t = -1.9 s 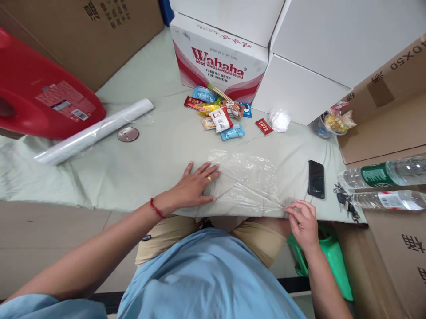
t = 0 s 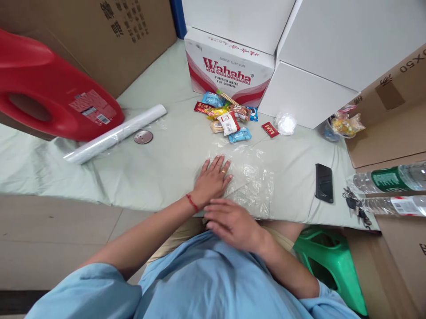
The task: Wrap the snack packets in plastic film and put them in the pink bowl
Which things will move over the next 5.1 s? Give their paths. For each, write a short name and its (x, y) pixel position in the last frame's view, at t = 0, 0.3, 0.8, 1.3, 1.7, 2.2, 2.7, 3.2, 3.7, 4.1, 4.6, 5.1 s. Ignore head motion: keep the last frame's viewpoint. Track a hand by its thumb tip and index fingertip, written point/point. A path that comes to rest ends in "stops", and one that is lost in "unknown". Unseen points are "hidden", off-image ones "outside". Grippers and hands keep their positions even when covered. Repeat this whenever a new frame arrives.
clear plastic film sheet: (246, 180) (236, 182) (239, 185) (239, 185) (239, 185) (242, 184) (241, 172) (242, 170) (235, 173) (241, 178) (252, 177) (249, 177)
light blue snack packet: (240, 136) (240, 136) (241, 134) (238, 178) (239, 177) (241, 178) (241, 178) (242, 177) (244, 178) (240, 177) stops
left hand: (229, 176)/(229, 162) (221, 175)/(224, 161) (223, 181)/(223, 164) (223, 180)/(222, 164) (223, 181)/(221, 163) (205, 220)/(215, 197) (212, 169)/(212, 171) (231, 186)/(242, 179) (237, 187)/(244, 179) (196, 167)/(205, 167) (235, 176)/(234, 178) (240, 188)/(247, 180)
right hand: (207, 225)/(200, 215) (248, 181)/(244, 174) (247, 138)/(245, 132) (241, 184)/(242, 172) (239, 183)/(236, 170) (260, 224)/(260, 202) (271, 179)/(266, 179) (248, 157)/(245, 149) (241, 166)/(237, 167) (241, 185)/(230, 181) (240, 186)/(230, 185) (263, 175)/(265, 175)

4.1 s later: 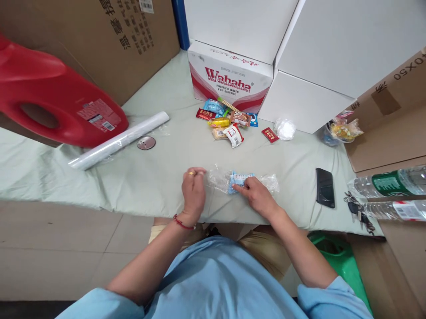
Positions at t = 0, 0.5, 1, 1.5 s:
clear plastic film sheet: (242, 183) (254, 182) (250, 182) (234, 174)
light blue snack packet: (241, 182) (244, 179) (242, 180) (234, 174)
left hand: (199, 172)/(207, 172) (237, 180)/(235, 182) (242, 193)/(248, 185) (240, 204)/(245, 191)
right hand: (242, 190)/(231, 185) (241, 191)/(231, 189) (265, 180)/(266, 180) (235, 169)/(233, 171)

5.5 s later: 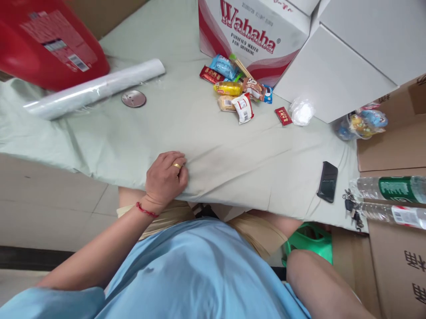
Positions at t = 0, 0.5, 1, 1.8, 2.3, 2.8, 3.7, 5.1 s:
crumpled clear plastic film: hidden hidden hidden (293, 153) (239, 177) (189, 179) (188, 182) (230, 152)
small folded plastic film wad: hidden hidden hidden hidden hidden (315, 141) hidden (309, 127)
whitish folded plastic film wad: (302, 112) (302, 112) (302, 112) (302, 112) (302, 112) (302, 112) (309, 95) (295, 107)
left hand: (183, 167)/(190, 163) (183, 167)/(190, 162) (183, 166)/(190, 162) (186, 168)/(192, 167) (245, 186)/(235, 171) (197, 175)/(192, 172) (191, 177)/(190, 185) (222, 163)/(212, 162)

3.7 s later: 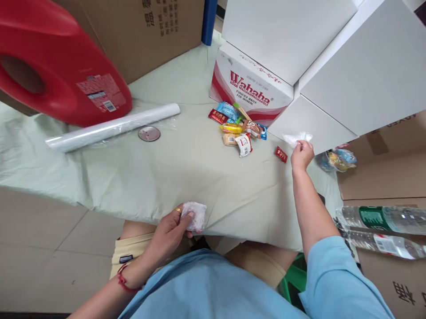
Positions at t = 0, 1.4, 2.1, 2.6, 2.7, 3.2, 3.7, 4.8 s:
crumpled clear plastic film: (194, 216) (233, 185) (240, 191) (243, 192) (242, 193) (238, 198) (240, 190) (251, 189)
whitish folded plastic film wad: (296, 139) (285, 144) stops
left hand: (198, 211)/(194, 218) (226, 195)/(216, 194) (227, 191)/(217, 190) (228, 192)/(224, 195) (229, 193)/(225, 197) (231, 200)/(226, 209) (228, 195)/(224, 205) (225, 199)/(225, 201)
right hand: (302, 146)/(297, 142) (239, 195)/(238, 193) (256, 188)/(254, 189) (269, 187)/(264, 188) (257, 192)/(257, 188) (245, 196)/(244, 189) (257, 199)/(256, 197) (270, 205)/(269, 205)

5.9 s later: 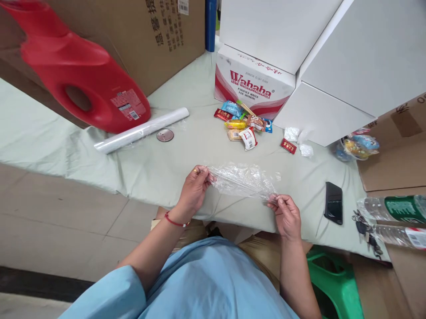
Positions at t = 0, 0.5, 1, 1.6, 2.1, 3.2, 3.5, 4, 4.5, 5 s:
white and red snack packet: (248, 138) (248, 138) (248, 138) (248, 138) (248, 138) (248, 138) (248, 138) (244, 134) (254, 137) (249, 163)
crumpled clear plastic film: (242, 181) (240, 189) (239, 195) (247, 180) (238, 203) (238, 185) (242, 185) (238, 191) stops
left hand: (211, 168)/(206, 176) (229, 207)/(236, 203) (226, 217)/(234, 213) (218, 176)/(213, 178) (211, 183)/(209, 182) (224, 177)/(226, 166) (222, 178)/(222, 163) stops
right hand: (279, 199)/(277, 200) (273, 192)/(263, 199) (242, 206)/(240, 199) (267, 196)/(268, 194) (261, 205)/(261, 208) (254, 193)/(255, 180) (280, 192)/(278, 186) (240, 139)/(247, 121) (257, 144)/(263, 134) (251, 158)/(247, 153)

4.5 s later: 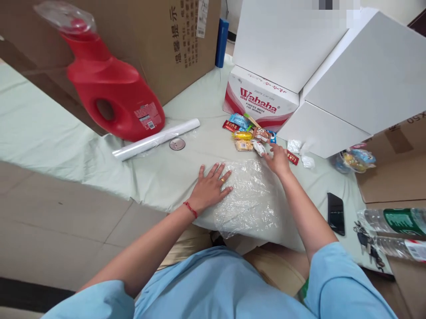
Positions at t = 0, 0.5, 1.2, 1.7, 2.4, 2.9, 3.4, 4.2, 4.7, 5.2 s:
white and red snack packet: (260, 148) (257, 173) (249, 191) (247, 191) (249, 194) (249, 193) (252, 192) (243, 190) (246, 191) (248, 191)
crumpled clear plastic film: (248, 197) (248, 197) (248, 197) (248, 197) (254, 188) (253, 189) (246, 196) (246, 198) (246, 198) (247, 194)
left hand: (231, 187)/(231, 172) (232, 188)/(231, 172) (231, 188)/(231, 172) (223, 190)/(232, 177) (224, 197)/(235, 199) (228, 187)/(220, 197) (218, 210)/(228, 187) (218, 220)/(231, 187) (216, 212)/(227, 185) (215, 221)/(227, 206)
right hand: (262, 154)/(268, 145) (259, 169)/(254, 163) (249, 197)/(241, 183) (265, 203)/(260, 194) (259, 200)/(253, 194) (260, 196)/(252, 191) (256, 196)/(252, 187) (242, 191)/(241, 178) (252, 200)/(247, 185) (278, 219)/(270, 217)

